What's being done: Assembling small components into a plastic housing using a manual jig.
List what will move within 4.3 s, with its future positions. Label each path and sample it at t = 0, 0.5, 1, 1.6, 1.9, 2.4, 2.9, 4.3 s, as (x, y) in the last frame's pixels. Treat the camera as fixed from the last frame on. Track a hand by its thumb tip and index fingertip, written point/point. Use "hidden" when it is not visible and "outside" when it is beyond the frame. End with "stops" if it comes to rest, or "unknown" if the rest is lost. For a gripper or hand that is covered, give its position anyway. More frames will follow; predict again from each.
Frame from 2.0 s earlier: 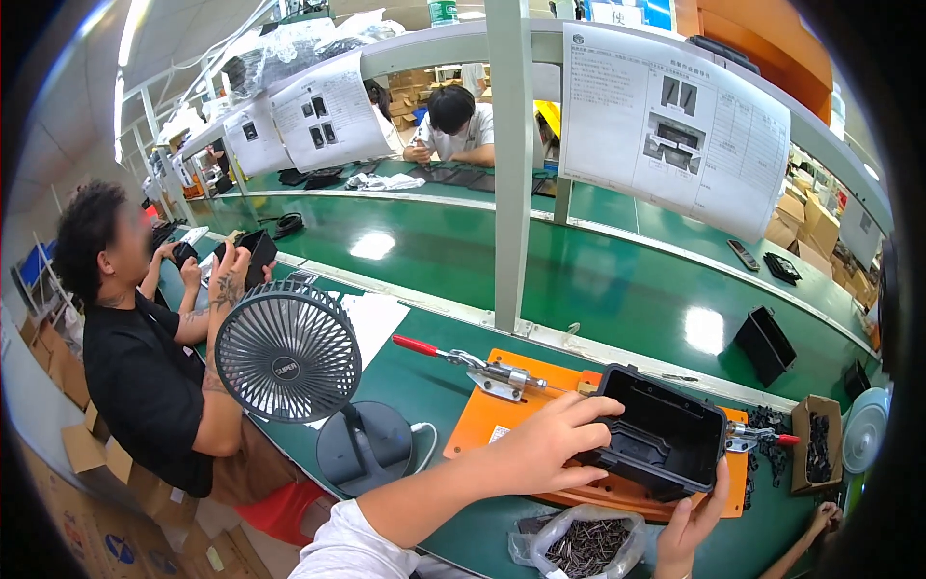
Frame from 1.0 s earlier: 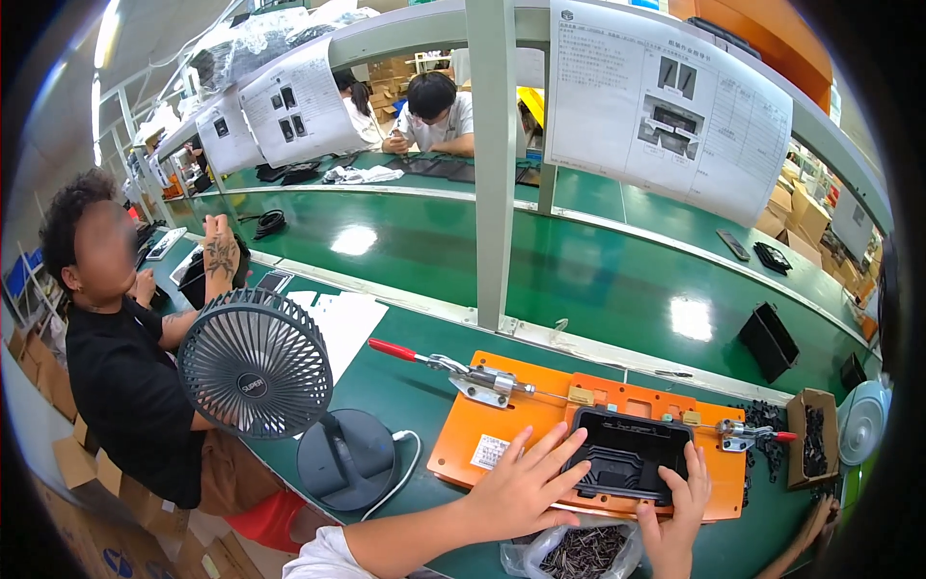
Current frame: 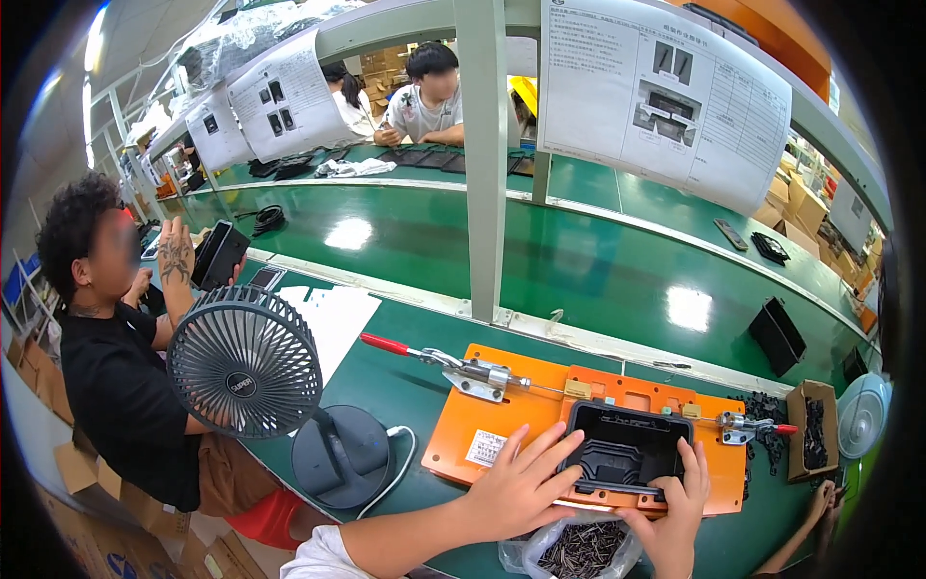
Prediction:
left hand: (573, 517)/(575, 478) outside/(590, 570) (595, 574)/(609, 556) (593, 577)/(623, 551) outside/(624, 551) (595, 575)/(612, 558) (597, 567)/(601, 555) (600, 565)/(598, 558)

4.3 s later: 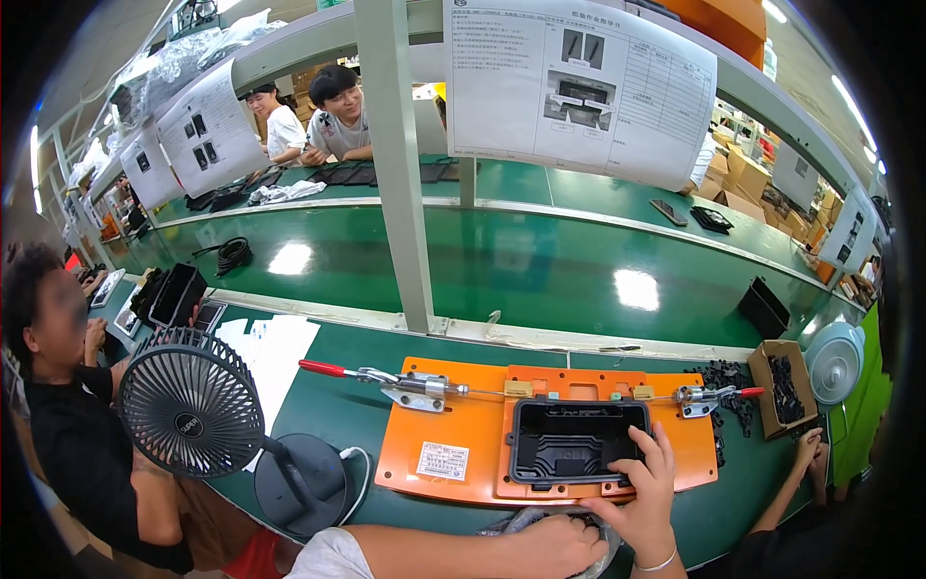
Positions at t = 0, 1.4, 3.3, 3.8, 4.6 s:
right hand: (582, 503)/(615, 474) (580, 504)/(612, 475) (580, 496)/(611, 468) (745, 447)/(750, 442) (712, 427)/(726, 428)

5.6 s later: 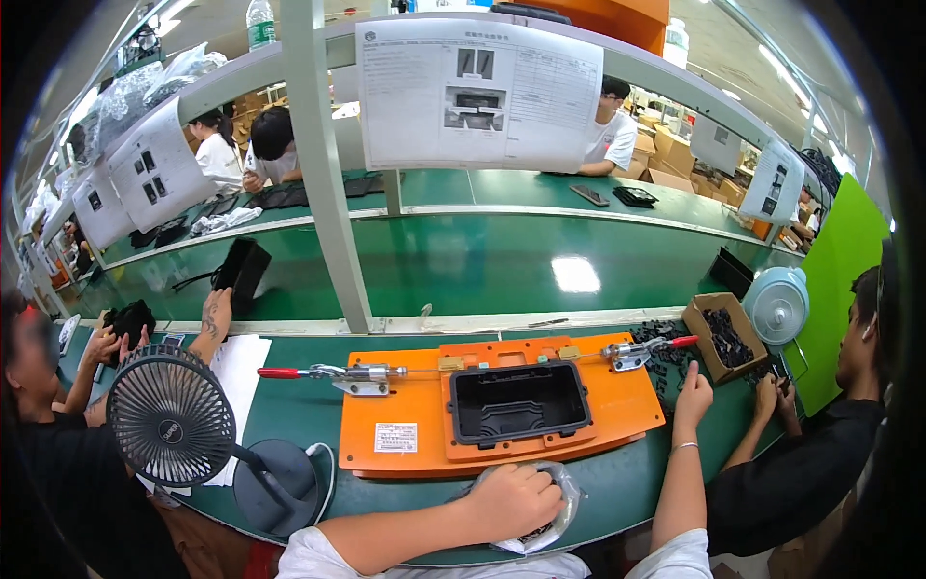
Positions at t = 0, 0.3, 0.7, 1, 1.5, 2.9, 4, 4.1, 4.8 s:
small black plastic latch: hidden (686, 384) (617, 413) (524, 440) (520, 443) (513, 396) (461, 364) stops
small black plastic latch: hidden (690, 380) (638, 396) (559, 413) (538, 420) (527, 390) (547, 355) (547, 355) (540, 355)
left hand: (560, 508)/(543, 503) (581, 508)/(571, 494) (486, 412)/(545, 426) (507, 402)/(528, 436) (513, 402)/(538, 432) (500, 391)/(506, 392) (460, 371)/(452, 359) (460, 370)/(452, 359) (462, 359)/(453, 356)
right hand: (693, 361)/(688, 390) (719, 352)/(698, 380) (496, 436)/(516, 442) (579, 357)/(555, 412) (534, 382)/(537, 409) (520, 401)/(526, 379) (544, 359)/(548, 352) stops

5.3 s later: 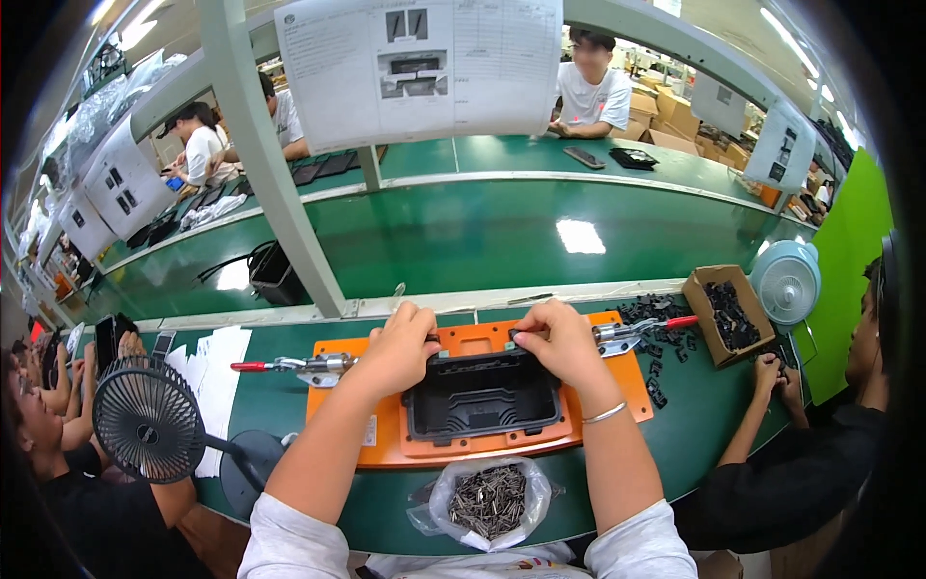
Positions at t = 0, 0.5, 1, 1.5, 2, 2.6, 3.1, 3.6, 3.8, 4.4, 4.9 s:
small metal pin: hidden hidden hidden hidden hidden (493, 451) (414, 354) (414, 352) (414, 352) (418, 354) hidden
small metal pin: hidden hidden hidden hidden hidden (501, 451) (542, 338) (531, 342) (536, 340) (544, 335) hidden
left hand: (433, 346)/(429, 337) (472, 429)/(484, 416) (496, 526)/(494, 520) (499, 520)/(502, 512) (496, 498)/(511, 482) (481, 453)/(486, 445) (403, 361)/(410, 351) (407, 354)/(412, 347) (407, 355)/(412, 347) (411, 360)/(416, 350) (407, 368)/(421, 354)
right hand: (521, 338)/(528, 329) (525, 340)/(529, 332) (529, 342)/(531, 332) (527, 342)/(533, 328) (502, 453)/(504, 434) (505, 442)/(508, 433) (553, 339)/(557, 332) (541, 346)/(541, 336) (542, 344)/(542, 335) (553, 331)/(562, 322) (671, 298)/(688, 292)

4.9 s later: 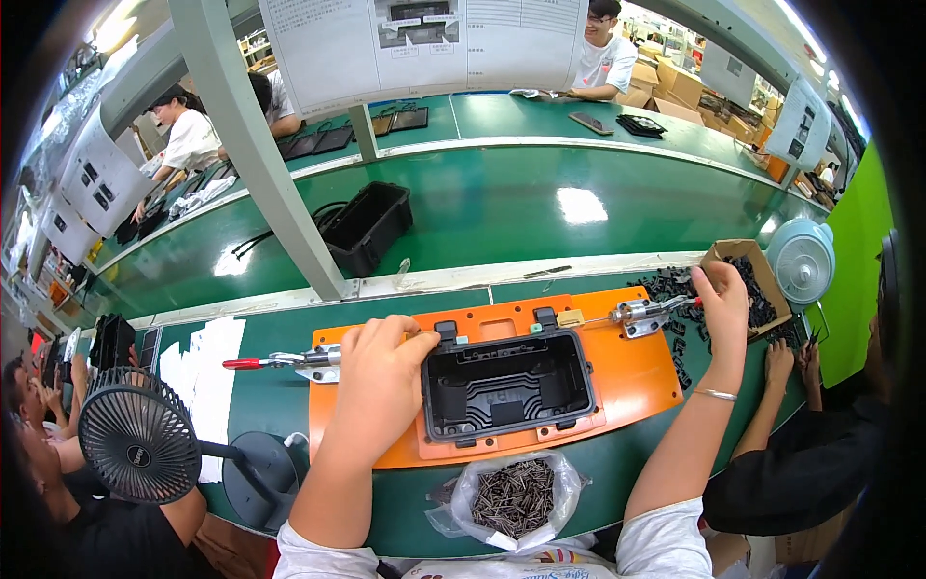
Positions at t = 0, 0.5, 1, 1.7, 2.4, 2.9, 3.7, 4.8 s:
red-handled toggle clamp lever: (700, 300) (708, 273) (707, 283) (699, 281) (699, 282) (681, 248) (629, 295) (633, 293)
red-handled toggle clamp lever: (242, 363) (242, 363) (242, 363) (242, 363) (242, 363) (242, 363) (247, 364) (346, 336)
left hand: (413, 358)/(428, 341) (416, 371)/(438, 342) (420, 372)/(441, 343) (514, 340)/(518, 319) (525, 331)/(521, 309) (530, 327)/(524, 307) (238, 365)/(238, 364) (421, 378)/(397, 329)
right hand: (688, 272)/(704, 267) (739, 229)/(724, 250) (729, 234)/(729, 262) (714, 224)/(716, 251) (717, 234)/(718, 261) (659, 228)/(666, 258) (450, 358)/(441, 302) (565, 348)/(577, 293)

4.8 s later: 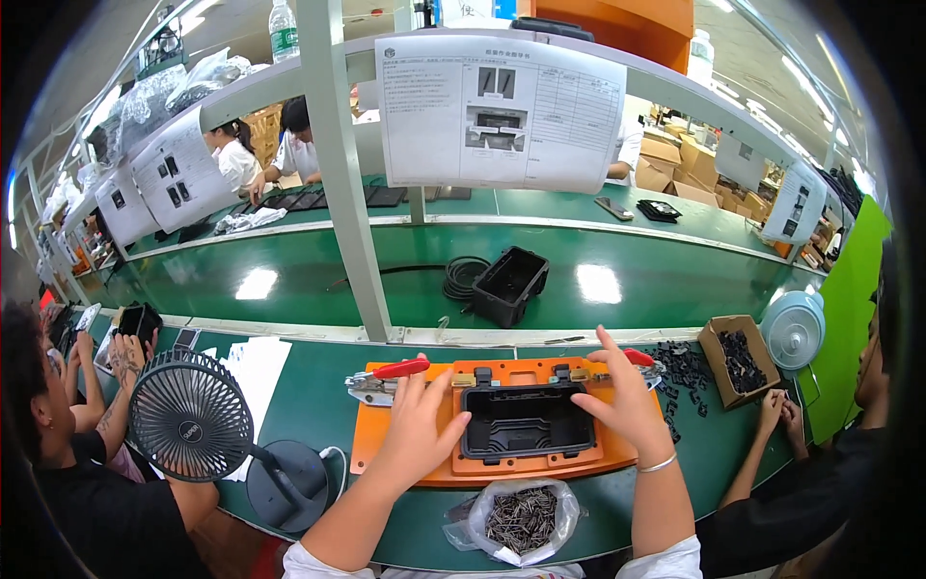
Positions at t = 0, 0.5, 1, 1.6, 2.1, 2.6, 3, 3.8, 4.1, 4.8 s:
black plastic housing: (527, 421) (527, 421) (529, 422) (556, 397) (632, 303) (640, 278) stops
black plastic housing: (509, 285) (509, 285) (509, 285) (509, 285) (509, 285) (509, 285) (551, 272) (543, 396) (534, 416) (524, 419)
red-handled toggle clamp lever: (638, 358) (696, 364) stops
red-handled toggle clamp lever: (401, 369) (295, 379) stops
small black plastic latch: (482, 375) (482, 375) (482, 375) (503, 339) hidden hidden hidden hidden hidden hidden
left hand: (459, 413)/(446, 370) (419, 382)/(398, 379) (472, 425)/(451, 415) (481, 418)/(452, 412) (508, 470)/(482, 436) (496, 474)/(476, 429) (483, 472)/(467, 416) (478, 466)/(454, 414) (479, 473)/(462, 411) (512, 511)/(505, 447)
right hand: (579, 401)/(593, 357) (592, 419)/(604, 416) (580, 422)/(601, 420) (613, 389)/(637, 385) (659, 293)/(664, 296) (582, 309)/(575, 293) (567, 300)/(566, 297) (483, 456)/(503, 439) (511, 467)/(525, 433) (657, 414)/(667, 407)

